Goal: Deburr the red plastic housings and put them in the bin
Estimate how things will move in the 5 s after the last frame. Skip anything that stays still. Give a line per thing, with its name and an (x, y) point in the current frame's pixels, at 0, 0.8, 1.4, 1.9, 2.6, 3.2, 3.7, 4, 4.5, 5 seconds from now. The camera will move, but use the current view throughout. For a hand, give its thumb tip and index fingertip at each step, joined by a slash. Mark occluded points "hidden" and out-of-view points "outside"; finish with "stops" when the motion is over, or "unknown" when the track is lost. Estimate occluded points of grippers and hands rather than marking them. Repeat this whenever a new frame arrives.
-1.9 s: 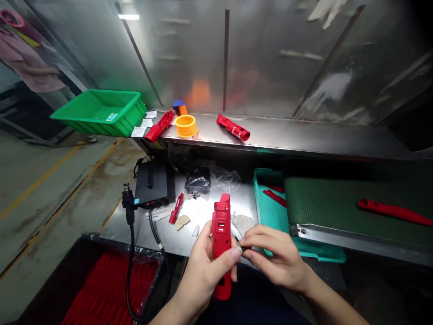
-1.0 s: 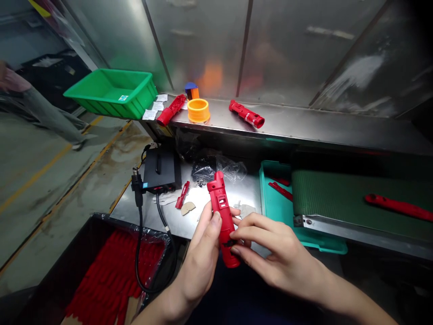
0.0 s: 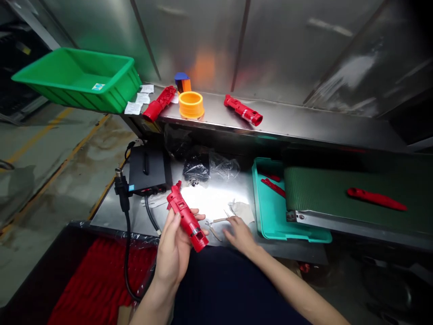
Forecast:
red plastic housing: (187, 218) (191, 229) (200, 230) (193, 229) (162, 229) (169, 235) (172, 237) (174, 238) (178, 240) (173, 236)
small cutting pliers with beige handles: (216, 226) (218, 242) (222, 241) (215, 244) (220, 232) (206, 247) (208, 249) (208, 249) (204, 250) (199, 246)
left hand: (182, 212)/(186, 201) (186, 213)/(199, 216) (198, 213)/(207, 211) (201, 216)/(203, 217) (160, 215)/(170, 211) (167, 226)/(179, 216) unknown
right hand: (224, 224)/(225, 219) (228, 248)/(219, 239) (231, 239)/(226, 235) (221, 241)/(218, 236) (225, 241)/(219, 237) (215, 248)/(208, 249) (220, 247)/(214, 247) (221, 244)/(217, 246) (215, 241)/(214, 244) (206, 237)/(207, 239)

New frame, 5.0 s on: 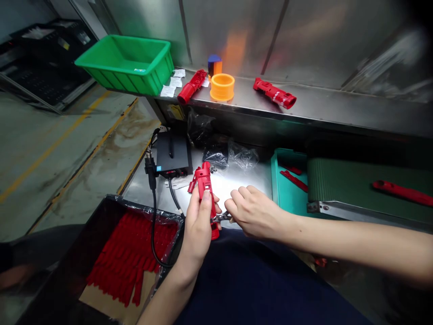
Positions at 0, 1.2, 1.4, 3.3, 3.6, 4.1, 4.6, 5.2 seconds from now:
red plastic housing: (208, 200) (178, 183) (177, 183) (183, 184) (177, 179) (159, 176) stops
small cutting pliers with beige handles: (225, 217) (205, 207) (204, 203) (207, 209) (212, 205) (210, 206) (208, 205) (206, 203)
left hand: (209, 189)/(214, 185) (172, 171)/(189, 176) (170, 171)/(187, 179) (172, 174)/(193, 184) (159, 176)/(183, 175) (154, 189)/(161, 163) (160, 186)/(163, 164) (159, 182)/(164, 166)
right hand: (232, 210)/(234, 211) (215, 203)/(212, 202) (215, 201)/(210, 200) (217, 202)/(218, 203) (224, 206)/(220, 203) (218, 211)/(217, 207) stops

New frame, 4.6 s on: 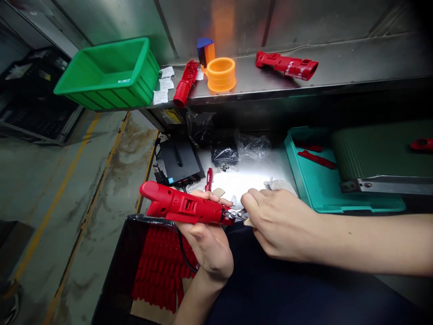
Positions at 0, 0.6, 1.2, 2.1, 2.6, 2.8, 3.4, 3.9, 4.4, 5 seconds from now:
red plastic housing: (186, 206) (183, 204) (180, 205) (172, 207) (174, 205) (176, 205) (219, 200) (252, 210) (277, 214) (301, 207)
small cutting pliers with beige handles: (241, 216) (236, 215) (231, 216) (227, 216) (227, 215) (226, 216) (237, 220) hidden hidden hidden
left hand: (191, 221)/(186, 190) (187, 214)/(187, 191) (182, 211)/(181, 196) (169, 215)/(180, 195) (176, 214)/(182, 195) (176, 214)/(183, 196) (213, 180)/(227, 182) (253, 187)/(256, 172) (286, 190)/(285, 174) (314, 179)/(313, 185)
right hand: (255, 222)/(250, 217) (254, 221)/(249, 217) (248, 221)/(244, 215) (250, 220)/(242, 215) (247, 219)/(242, 214) (246, 220)/(242, 216) (261, 191)/(258, 196) (275, 196)/(273, 200) (294, 200)/(292, 197) (310, 193)/(313, 191)

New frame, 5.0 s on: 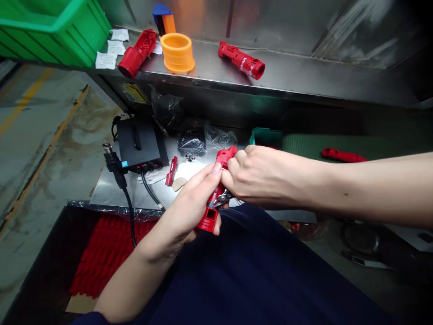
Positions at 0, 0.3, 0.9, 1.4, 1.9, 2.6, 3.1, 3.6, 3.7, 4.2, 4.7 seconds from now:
red plastic housing: (216, 190) (223, 190) (228, 187) (222, 178) (216, 169) (178, 182) (157, 194) (162, 199) (171, 198) (211, 201) (226, 192)
small cutting pliers with beige handles: (225, 199) (226, 198) (227, 196) (229, 189) (235, 188) (213, 190) stops
craft knife with white handle: hidden hidden hidden hidden hidden (232, 195) (232, 195) (232, 195) (232, 195) (234, 195) (262, 174)
left hand: (227, 164)/(233, 171) (231, 165)/(239, 173) (240, 164)/(243, 170) (228, 154)/(232, 164) (218, 149)/(231, 153) (203, 179)/(189, 176) (176, 189)/(166, 178) (169, 188)/(179, 176) (178, 185)/(184, 177) (205, 179)/(216, 190) (253, 196)/(238, 183)
right hand: (231, 179)/(237, 178) (238, 179)/(242, 179) (243, 173)/(244, 177) (241, 168)/(241, 174) (247, 174)/(244, 176) (208, 191)/(211, 184) (228, 189)/(231, 187) (233, 186)/(236, 184) (233, 183)/(237, 181) (226, 195)/(228, 191) (251, 171)/(243, 169)

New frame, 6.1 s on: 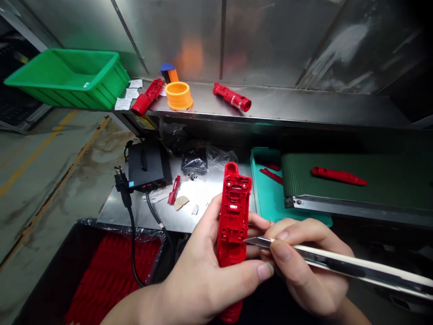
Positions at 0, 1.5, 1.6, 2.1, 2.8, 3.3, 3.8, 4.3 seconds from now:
left hand: (276, 268)/(261, 222) (278, 275)/(261, 218) (279, 273)/(261, 220) (276, 260)/(261, 218) (283, 283)/(261, 220) (284, 290)/(260, 222) (277, 271)/(261, 225) (289, 291)/(263, 225)
right hand: (268, 247)/(278, 245) (268, 245)/(279, 246) (268, 247)/(278, 249) (271, 243)/(282, 247) (268, 246)/(280, 246) (266, 250)/(278, 250) (279, 248)/(289, 251) (266, 252)/(280, 251)

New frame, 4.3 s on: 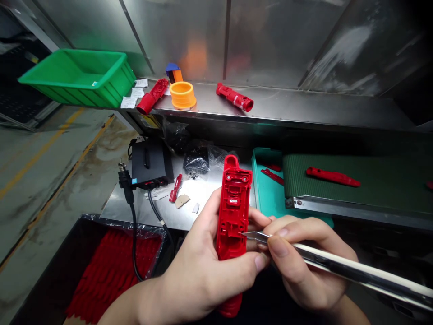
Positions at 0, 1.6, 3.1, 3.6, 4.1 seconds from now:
red plastic housing: (233, 231) (232, 233) (230, 235) (228, 231) (220, 202)
craft knife with white handle: (338, 265) (336, 268) (339, 272) (342, 271) (272, 280)
left hand: (284, 279)/(261, 217) (277, 279)/(260, 218) (271, 280)/(254, 218) (274, 266)/(252, 220) (260, 237)/(228, 194)
right hand: (264, 245)/(276, 241) (267, 252)/(279, 248) (265, 251)/(274, 249) (281, 252)/(285, 241) (240, 272)/(243, 246)

